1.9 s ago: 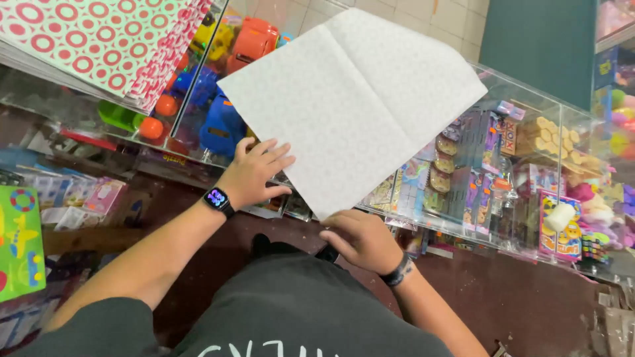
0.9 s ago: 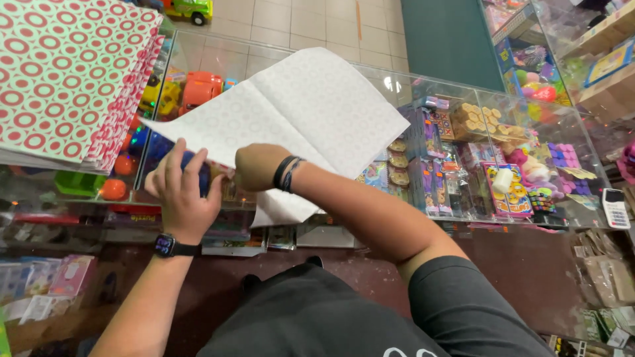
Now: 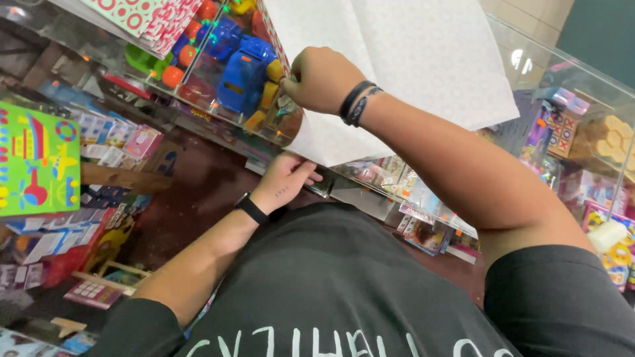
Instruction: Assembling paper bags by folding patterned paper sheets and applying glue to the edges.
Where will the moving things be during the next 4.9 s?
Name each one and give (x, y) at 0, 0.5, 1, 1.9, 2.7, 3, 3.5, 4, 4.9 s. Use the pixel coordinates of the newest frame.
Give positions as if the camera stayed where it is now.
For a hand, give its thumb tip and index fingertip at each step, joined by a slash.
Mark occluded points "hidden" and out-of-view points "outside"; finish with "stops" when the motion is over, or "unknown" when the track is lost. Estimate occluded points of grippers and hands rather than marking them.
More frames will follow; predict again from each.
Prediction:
red-circle patterned paper sheet with white back: (387, 64) (346, 75) (338, 77) (340, 77) (340, 76) (338, 77) (345, 87) (367, 89) (415, 86)
left hand: (314, 161)/(323, 163) (301, 189)/(303, 181) (282, 189)/(291, 186) (266, 168)/(274, 168) (239, 158)/(240, 154) (236, 158)/(237, 158) (245, 153)/(239, 159) (314, 161)/(308, 164) (393, 171)/(400, 168)
right hand: (288, 81)/(314, 89) (225, 136)/(238, 133) (207, 129)/(240, 125) (228, 108)/(243, 86) (230, 98)/(245, 74) (227, 95)/(243, 74) (203, 68)/(245, 91) (280, 91)/(306, 99) (409, 121)/(415, 124)

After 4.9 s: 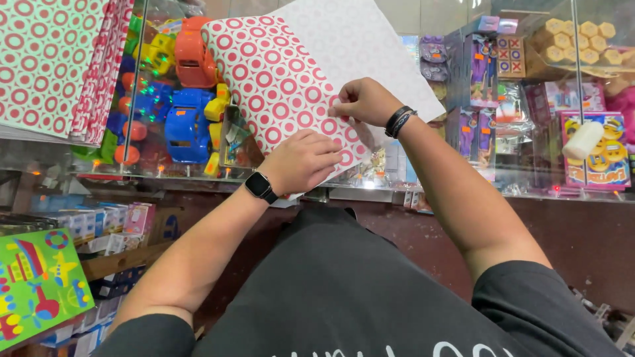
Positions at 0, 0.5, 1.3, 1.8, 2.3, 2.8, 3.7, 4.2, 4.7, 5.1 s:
red-circle patterned paper sheet with white back: (322, 79) (315, 76) (317, 76) (316, 76) (317, 77) (319, 76) (345, 59) (346, 61) (348, 68) (346, 78)
left hand: (336, 166)/(341, 160) (346, 174)/(357, 157) (347, 175)/(361, 158) (346, 176)/(361, 159) (347, 176)/(361, 159) (348, 176)/(363, 156) (352, 169)/(372, 144) (353, 168)/(374, 142) (347, 193)/(357, 149) (314, 189)/(317, 163)
right hand: (336, 112)/(343, 113) (334, 116)/(340, 114) (335, 119)/(338, 111) (335, 121)/(337, 113) (335, 119)/(338, 112) (338, 115)/(340, 107) (355, 101)/(358, 96) (354, 103)/(358, 98) (353, 107)/(357, 101) (354, 99)/(361, 100)

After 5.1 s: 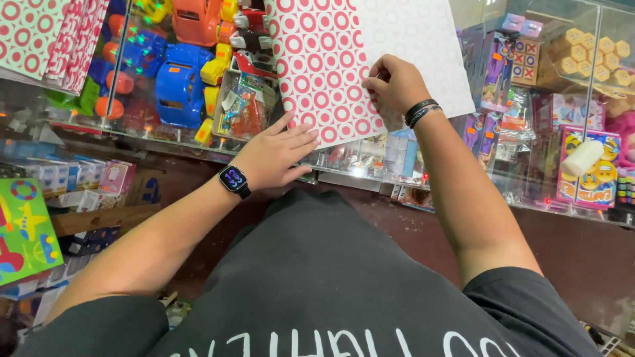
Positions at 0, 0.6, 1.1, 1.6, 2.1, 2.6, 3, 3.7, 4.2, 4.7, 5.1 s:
red-circle patterned paper sheet with white back: (362, 55) (359, 56) (363, 56) (357, 56) (356, 50) (348, 51) (346, 43) (352, 45) (360, 79) (369, 85) (371, 85)
left hand: (311, 169)/(318, 143) (284, 169)/(296, 153) (280, 168)/(291, 138) (270, 160)/(281, 118) (264, 100)/(276, 68) (247, 17)/outside outside (319, 130)/(326, 97) (298, 154)/(317, 131) (297, 157)/(318, 137) (298, 158)/(319, 138)
right hand: (366, 80)/(372, 82) (366, 80)/(372, 81) (366, 81)/(370, 78) (288, 180)/(286, 150) (285, 178)/(289, 151) (284, 173)/(290, 151) (282, 176)/(284, 151) (280, 166)/(284, 150) (389, 199)/(386, 202) (443, 196)/(442, 193) (443, 191)/(442, 191)

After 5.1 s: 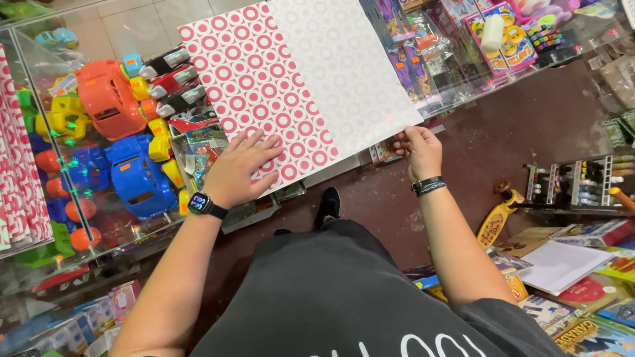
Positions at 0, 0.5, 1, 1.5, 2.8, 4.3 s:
red-circle patterned paper sheet with white back: (298, 81) (276, 81) (250, 85) (254, 91) stops
left hand: (278, 176)/(284, 149) (269, 163)/(271, 143) (286, 135)/(285, 144) (297, 136)/(295, 147) (296, 143)/(291, 153) (304, 148)/(303, 145)
right hand: (407, 128)/(407, 130) (370, 121)/(370, 124) (322, 139)/(322, 141) (322, 146)/(320, 149) (313, 137)/(325, 99) (316, 136)/(328, 96)

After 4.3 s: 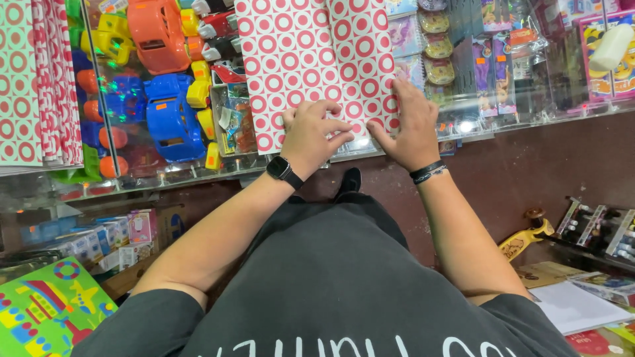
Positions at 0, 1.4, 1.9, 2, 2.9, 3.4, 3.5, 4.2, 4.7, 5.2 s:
red-circle patterned paper sheet with white back: (317, 60) (318, 38) (317, 50) (320, 50) (364, 21) (359, 22) (360, 22) (352, 31) (320, 84) (276, 93)
left hand: (350, 133)/(350, 130) (367, 139)/(394, 135) (365, 139)/(395, 136) (368, 142)/(394, 138) (324, 94)/(310, 62) (329, 97)/(311, 64) (329, 99)/(311, 65) (322, 113)/(297, 81) (257, 184)/(246, 192) (196, 138)/(200, 155)
right hand: (366, 123)/(393, 81) (383, 16)/outside outside outside (333, 106)/(314, 83) (385, 85)/(375, 37) (400, 75)/(393, 25) (482, 32)/outside (339, 171)/(330, 162) (296, 169)/(280, 163)

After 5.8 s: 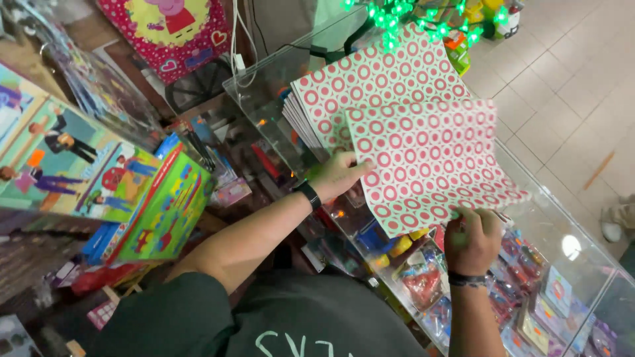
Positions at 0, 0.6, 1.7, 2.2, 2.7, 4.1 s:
red-circle patterned paper sheet with white back: (429, 164) (384, 106) (416, 142) (434, 163) (483, 288) hidden
stack of folded red-circle patterned papers: (372, 84) (372, 84) (410, 147) (426, 167) (474, 289) outside
left hand: (367, 165)/(363, 172) (326, 138)/(322, 151) (371, 132)/(348, 117) (392, 147)/(366, 136) (430, 268)/(407, 247) (575, 225)/(588, 218)
right hand: (465, 216)/(459, 210) (429, 163)/(428, 156) (415, 193)/(422, 201) (429, 228)/(427, 237) outside (621, 353)/(631, 349)

